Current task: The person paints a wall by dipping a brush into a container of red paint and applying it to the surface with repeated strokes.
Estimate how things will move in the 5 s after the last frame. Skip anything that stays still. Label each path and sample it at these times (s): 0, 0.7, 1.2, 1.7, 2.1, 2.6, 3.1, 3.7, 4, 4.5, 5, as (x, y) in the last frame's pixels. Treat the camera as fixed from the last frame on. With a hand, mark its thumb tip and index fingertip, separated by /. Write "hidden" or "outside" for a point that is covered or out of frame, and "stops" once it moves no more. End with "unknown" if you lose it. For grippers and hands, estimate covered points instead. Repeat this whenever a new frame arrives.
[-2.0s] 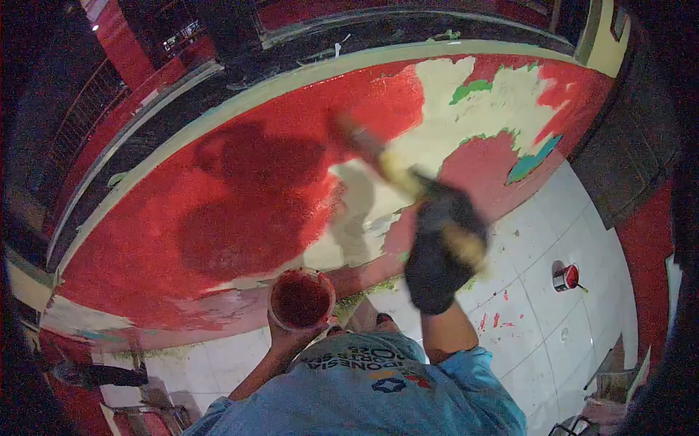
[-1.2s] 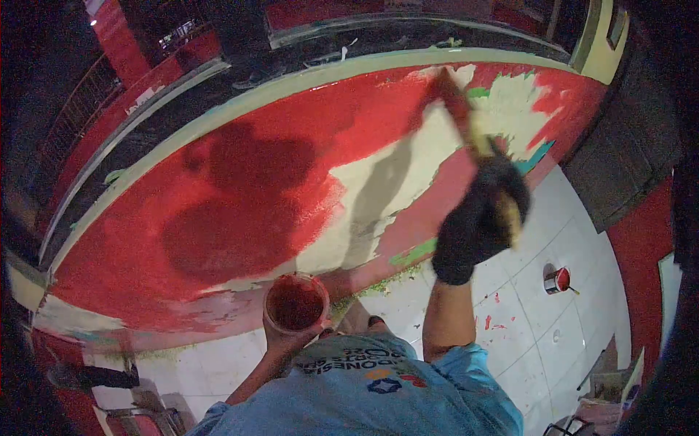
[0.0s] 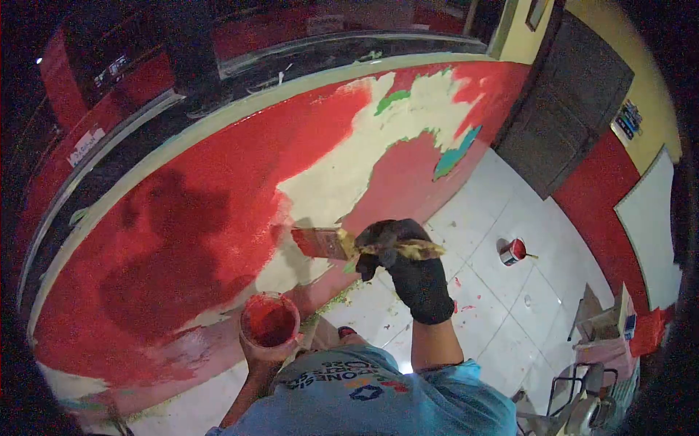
paintbrush with yellow handle: (355, 246) (335, 285) (289, 301) (253, 300) (258, 297) (300, 266) (357, 255) (390, 232) (393, 202) (392, 132) (352, 152)
clear plastic cup of red paint: (270, 323) (275, 319) (274, 312) (272, 310) (271, 309) (268, 311) (295, 302) (327, 271) (317, 248) (300, 274) (287, 304)
left hand: (297, 338)/(261, 306) (299, 332)/(264, 297) (301, 333)/(255, 291) (299, 332)/(253, 289) (299, 329)/(260, 288) (301, 326)/(252, 286) (331, 317)/(282, 275) (362, 289)/(309, 249) (357, 269)/(300, 221) (330, 280)/(295, 243) (311, 334)/(271, 286)
right hand: (386, 257)/(381, 239) (348, 297)/(341, 276) (301, 298)/(325, 247) (253, 295)/(259, 273) (261, 293)/(261, 264) (311, 245)/(321, 227) (375, 239)/(366, 232) (411, 224)/(400, 217) (421, 200)/(408, 195) (417, 145)/(420, 134) (350, 178)/(354, 158)

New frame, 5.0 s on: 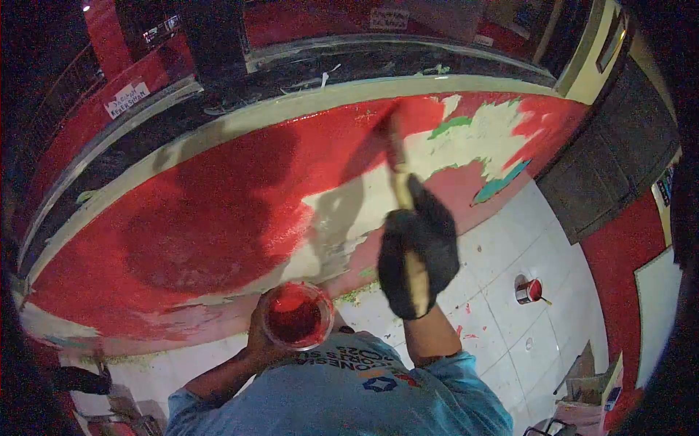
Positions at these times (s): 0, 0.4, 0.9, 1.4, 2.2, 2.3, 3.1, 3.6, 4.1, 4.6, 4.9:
paintbrush with yellow handle: (403, 191) (441, 175) (511, 159) (456, 167) (441, 188) (481, 165) (531, 155) (494, 155) (537, 143) (503, 151) (529, 144)
clear plastic cup of red paint: (298, 315) (296, 318) (292, 325) (288, 327) (293, 329) (292, 331) (277, 339) (284, 332) (278, 333) stops
left hand: (314, 349)/(286, 293) (314, 343)/(289, 298) (318, 350)/(284, 305) (319, 349)/(273, 304) (324, 353)/(279, 307) (321, 354)/(278, 308) (313, 360)/(263, 315) (319, 356)/(271, 309) (312, 356)/(262, 310) stops
right hand: (393, 219)/(403, 200) (461, 199)/(471, 192) (511, 176)/(515, 169) (456, 189)/(465, 179) (457, 199)/(462, 189) (492, 183)/(497, 174) (530, 171)/(530, 162) (511, 171)/(511, 167) (551, 160)/(548, 154) (513, 170)/(521, 162) (535, 158)/(539, 156)

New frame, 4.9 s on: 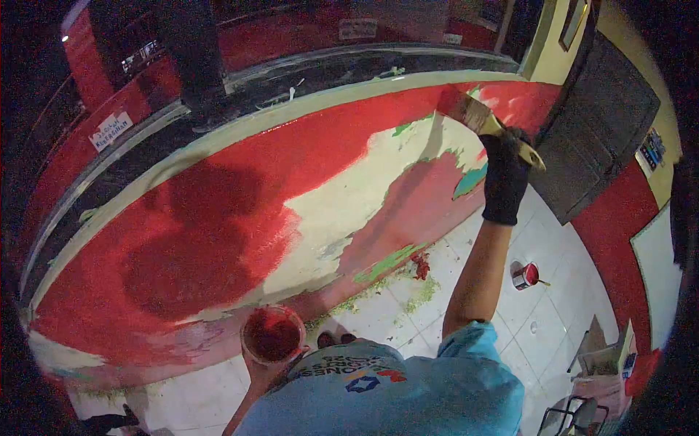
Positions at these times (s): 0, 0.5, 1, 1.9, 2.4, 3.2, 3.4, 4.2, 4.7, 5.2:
paintbrush with yellow handle: (490, 126) (459, 133) (478, 142) (498, 136) (349, 182) (300, 232) (336, 206) (353, 240) (274, 313) (263, 317)
clear plastic cup of red paint: (273, 335) (276, 335) (280, 335) (285, 336) (278, 340) (276, 337) (277, 338) (278, 333) (278, 321) (273, 325)
left hand: (302, 350)/(260, 321) (311, 355)/(258, 315) (311, 353)/(266, 316) (315, 355)/(268, 318) (312, 357)/(265, 320) (312, 354)/(263, 318) (311, 355)/(266, 318) (306, 348)/(262, 314) (305, 342)/(261, 300) (302, 340)/(251, 303)
right hand: (498, 138)/(502, 136) (470, 146)/(473, 140) (492, 155)/(491, 149) (504, 148)/(501, 144) (347, 219)/(346, 206) (308, 264)/(305, 245) (348, 233)/(348, 217) (363, 247)/(366, 237) (280, 314)/(276, 302) (267, 311)/(258, 304)

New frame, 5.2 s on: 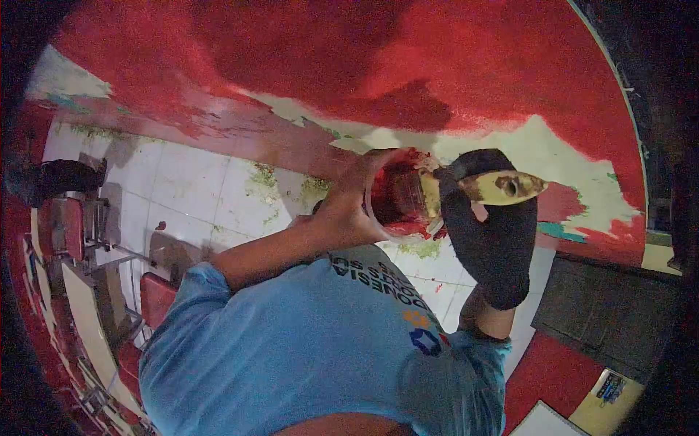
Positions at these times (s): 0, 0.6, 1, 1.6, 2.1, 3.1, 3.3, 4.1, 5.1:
paintbrush with yellow handle: (439, 192) (487, 182) (485, 189) (481, 168) (445, 159) (508, 198) (435, 182) (505, 182) (470, 175)
clear plastic cup of red paint: (402, 195) (401, 187) (403, 179) (362, 164) (320, 167) (289, 213) (298, 206) (270, 194) (295, 190)
left hand: (410, 236)/(404, 151) (415, 228)/(404, 147) (416, 223)/(400, 142) (386, 208)/(350, 130) (359, 204)/(305, 135) (337, 238)/(271, 181) (341, 233)/(282, 170) (306, 234)/(265, 152) (325, 233)/(289, 152)
right hand: (451, 189)/(455, 176) (510, 180)/(518, 172) (492, 196)/(498, 178) (488, 184)/(495, 180) (449, 177)/(451, 161) (498, 211)/(509, 194) (431, 192)/(445, 175) (486, 196)/(494, 184) (462, 192)/(469, 185)

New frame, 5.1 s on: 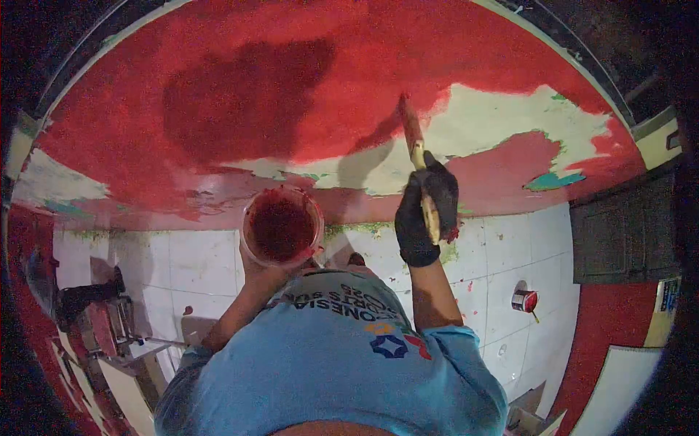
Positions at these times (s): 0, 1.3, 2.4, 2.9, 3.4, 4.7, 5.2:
paintbrush with yellow handle: (419, 161) (471, 150) (461, 157) (376, 230) (321, 229) (420, 200) (501, 166)
clear plastic cup of red paint: (282, 227) (285, 239) (274, 241) (307, 230) (320, 233) (336, 221) (367, 214)
left hand: (317, 253)/(268, 199) (319, 266)/(270, 212) (310, 271)/(254, 213) (330, 256)/(290, 200) (343, 267)/(318, 201) (365, 255)/(332, 189) (393, 254)/(356, 183)
right hand: (419, 178)/(423, 170) (450, 168)/(455, 157) (456, 171)/(463, 162) (393, 230)/(418, 215) (327, 222)/(331, 212) (420, 203)/(427, 186) (512, 181)/(512, 176)

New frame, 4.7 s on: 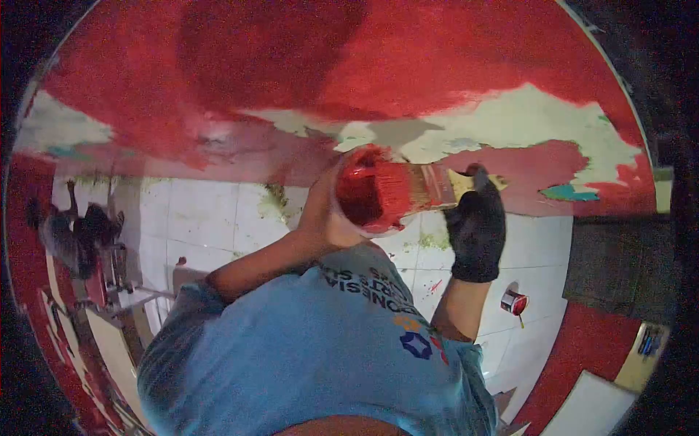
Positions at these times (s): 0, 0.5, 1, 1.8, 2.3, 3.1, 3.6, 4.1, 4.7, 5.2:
paintbrush with yellow handle: (459, 184) (542, 170) (530, 159) (559, 161) (543, 164) (535, 159) (499, 150) (508, 154) (471, 157) (530, 163)
clear plastic cup of red paint: (371, 191) (405, 189) (414, 185) (384, 171) (397, 174) (397, 174) (381, 176) (371, 179) (383, 182) (379, 186)
left hand: (397, 233)/(372, 155) (423, 236)/(398, 153) (440, 222)/(404, 153) (416, 204)/(374, 144) (422, 213)/(389, 145) (420, 216)/(390, 140) (406, 217)/(372, 144) (393, 222)/(371, 152) (409, 225)/(379, 152) (405, 228)/(374, 156)
right hand: (459, 188)/(468, 172) (550, 187)/(550, 182) (523, 171)/(537, 161) (547, 169)/(551, 163) (535, 170)/(545, 159) (520, 171)/(531, 158) (483, 169)/(500, 151) (489, 167)/(504, 153) (467, 174)/(475, 160) (519, 169)/(523, 162)

